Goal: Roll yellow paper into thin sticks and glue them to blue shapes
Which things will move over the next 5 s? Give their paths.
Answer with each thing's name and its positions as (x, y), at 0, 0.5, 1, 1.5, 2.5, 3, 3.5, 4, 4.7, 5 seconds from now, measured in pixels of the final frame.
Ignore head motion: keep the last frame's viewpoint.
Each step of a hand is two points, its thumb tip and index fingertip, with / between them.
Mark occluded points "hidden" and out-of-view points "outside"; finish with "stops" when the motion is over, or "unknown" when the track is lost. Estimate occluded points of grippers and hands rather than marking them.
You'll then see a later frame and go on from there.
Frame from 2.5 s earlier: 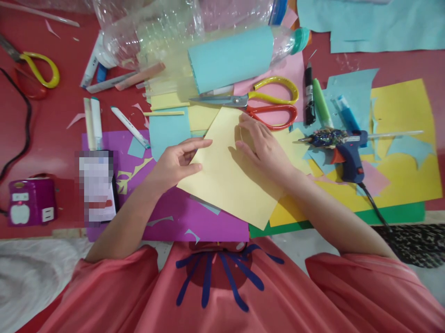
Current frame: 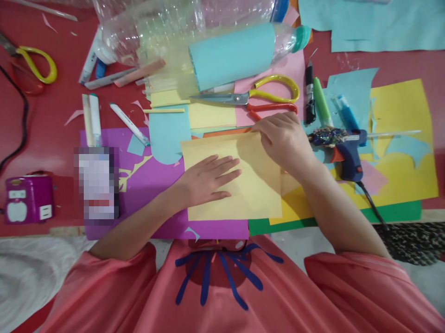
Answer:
left hand: (230, 192)/(240, 173) (230, 191)/(238, 171) (229, 185)/(237, 159) (230, 186)/(234, 160) stops
right hand: (261, 131)/(247, 135) (258, 147)/(243, 147) (250, 152)/(243, 148) (253, 150)/(243, 149) (231, 176)/(228, 147) (231, 176)/(227, 148) (231, 176)/(227, 148) (230, 177)/(227, 148) (232, 173)/(228, 152) (232, 173)/(229, 153)

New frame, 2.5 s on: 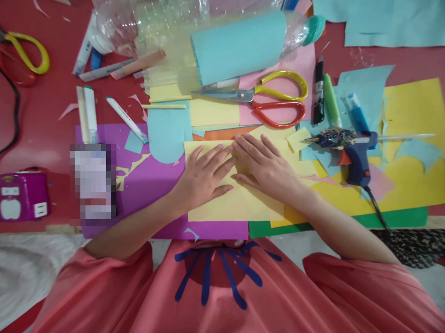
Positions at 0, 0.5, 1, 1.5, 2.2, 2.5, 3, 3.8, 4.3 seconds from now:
left hand: (230, 184)/(235, 161) (230, 184)/(235, 160) (230, 185)/(235, 160) (230, 184)/(235, 160) (230, 184)/(234, 160) (231, 183)/(234, 158) (233, 181)/(235, 156) (228, 178)/(218, 155) (213, 165)/(201, 153)
right hand: (233, 176)/(231, 146) (233, 176)/(230, 147) (232, 177)/(230, 147) (232, 177)/(230, 147) (234, 173)/(230, 152) (234, 173)/(231, 152) (237, 169)/(231, 152) (245, 171)/(251, 146) (258, 164)/(267, 150)

